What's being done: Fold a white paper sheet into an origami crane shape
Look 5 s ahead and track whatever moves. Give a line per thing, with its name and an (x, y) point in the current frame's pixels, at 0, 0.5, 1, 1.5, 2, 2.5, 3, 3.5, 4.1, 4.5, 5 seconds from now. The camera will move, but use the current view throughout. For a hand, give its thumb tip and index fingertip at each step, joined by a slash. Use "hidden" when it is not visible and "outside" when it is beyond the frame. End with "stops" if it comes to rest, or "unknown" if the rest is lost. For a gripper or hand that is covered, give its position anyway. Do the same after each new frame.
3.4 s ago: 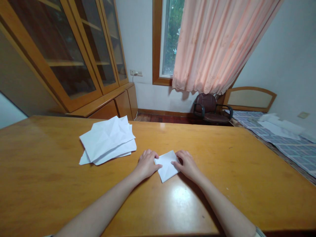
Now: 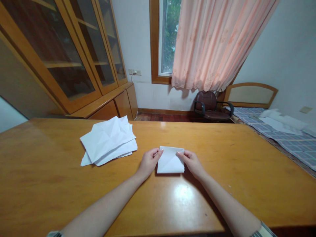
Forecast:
folded white paper sheet: (171, 160) (171, 160) (175, 153) (169, 145) (174, 148) (173, 145) (160, 138) (175, 150) (178, 148) (178, 150) (173, 156)
left hand: (163, 151)/(163, 157) (163, 150)/(164, 156) (171, 157)/(168, 163) (165, 150)/(163, 158) (168, 154)/(165, 165) (167, 151)/(165, 161) (158, 145)/(155, 157) (169, 155)/(165, 164) (164, 152)/(165, 163) (167, 157)/(164, 168) (164, 153)/(159, 164)
right hand: (178, 153)/(175, 157) (179, 152)/(178, 159) (183, 148)/(182, 154) (183, 150)/(176, 151) (168, 156)/(170, 166) (173, 153)/(173, 165) (193, 142)/(189, 153) (180, 150)/(178, 154) (184, 147)/(183, 154) (183, 148)/(181, 153) (177, 154)/(177, 159)

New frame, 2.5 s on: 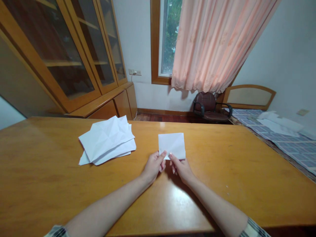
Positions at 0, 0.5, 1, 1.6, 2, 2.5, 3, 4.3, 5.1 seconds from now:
folded white paper sheet: (172, 145) (159, 138) (174, 151) (177, 148) (177, 150) (171, 156) (169, 161) (169, 144) (169, 148)
left hand: (166, 151)/(163, 161) (156, 145)/(153, 157) (168, 155)/(164, 164) (163, 152)/(163, 163) (166, 157)/(162, 167) (162, 153)/(158, 164) (159, 150)/(157, 159) (163, 153)/(160, 158) (162, 150)/(163, 151)
right hand: (171, 153)/(172, 165) (192, 143)/(188, 153) (179, 150)/(176, 154) (182, 147)/(182, 154) (182, 148)/(180, 154) (176, 154)/(176, 160) (174, 157)/(175, 162) (182, 149)/(185, 142) (183, 150)/(181, 150)

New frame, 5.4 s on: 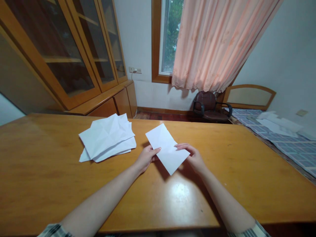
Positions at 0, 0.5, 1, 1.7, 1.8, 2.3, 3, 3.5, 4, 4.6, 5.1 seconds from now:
folded white paper sheet: (167, 149) (162, 143) (161, 142) (162, 143) (161, 143) (165, 145) (165, 154) (166, 158) (167, 161) (169, 163) (168, 164)
left hand: (162, 149)/(161, 147) (159, 147)/(157, 143) (160, 147)/(159, 145) (161, 149)/(159, 146) (161, 149)/(159, 147) (154, 144)/(142, 132) (163, 160)/(167, 153) (168, 170)/(171, 159) (168, 169)/(171, 162) (171, 173)/(170, 156) (168, 166)/(170, 155)
right hand: (180, 153)/(178, 151) (183, 152)/(178, 143) (183, 153)/(176, 149) (183, 151)/(177, 148) (183, 151)/(177, 148) (183, 151)/(178, 150) (183, 160)/(178, 159) (183, 160)/(180, 160) (178, 155)/(180, 159) (176, 154)/(177, 156) (175, 153)/(178, 156)

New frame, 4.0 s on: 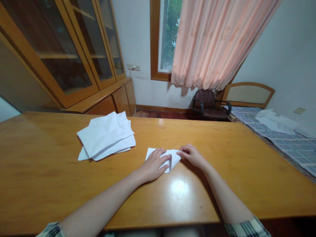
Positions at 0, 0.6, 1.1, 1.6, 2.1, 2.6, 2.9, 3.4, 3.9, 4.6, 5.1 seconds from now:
left hand: (168, 167)/(171, 159) (171, 171)/(169, 154) (167, 164)/(169, 153) (167, 164)/(168, 153) (167, 164)/(170, 153) (171, 167)/(171, 154) (172, 171)/(171, 154) (173, 173)/(170, 154) stops
right hand: (177, 152)/(180, 156) (175, 151)/(177, 154) (175, 151)/(177, 153) (175, 151)/(177, 153) (174, 151)/(177, 154) (174, 151)/(176, 153) (174, 151)/(176, 151) (174, 151)/(176, 152) (175, 151)/(176, 152) (172, 171)/(175, 146) (177, 162)/(185, 142)

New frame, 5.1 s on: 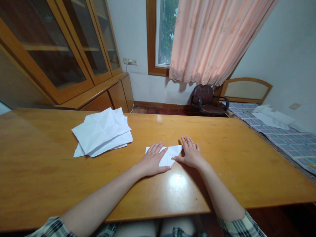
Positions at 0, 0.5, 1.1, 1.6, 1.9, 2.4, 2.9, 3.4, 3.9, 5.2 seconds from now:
right hand: (174, 157)/(182, 137) (181, 149)/(188, 135) (180, 146)/(187, 132) unknown

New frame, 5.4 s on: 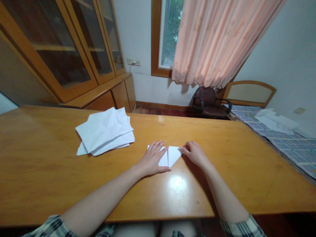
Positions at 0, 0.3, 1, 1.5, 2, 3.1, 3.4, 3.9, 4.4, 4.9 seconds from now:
folded white paper sheet: (168, 155) (169, 154) (166, 143) (166, 147) (169, 151) (170, 153) (170, 153) (169, 154) stops
left hand: (170, 171)/(169, 147) (168, 168)/(169, 146) (162, 148)/(166, 146) (158, 141)/(162, 139) (161, 149)/(153, 133) (162, 155)/(164, 146) (164, 159)/(164, 145) (168, 164)/(167, 149) (167, 165)/(168, 151) (167, 163)/(168, 151)
right hand: (181, 147)/(185, 150) (181, 147)/(187, 148) (184, 142)/(183, 133) (176, 148)/(177, 151) (177, 148)/(180, 144) (187, 155)/(180, 153) (184, 156)/(179, 153) (181, 151)/(183, 154) (177, 149)/(180, 152) (177, 149)/(180, 151)

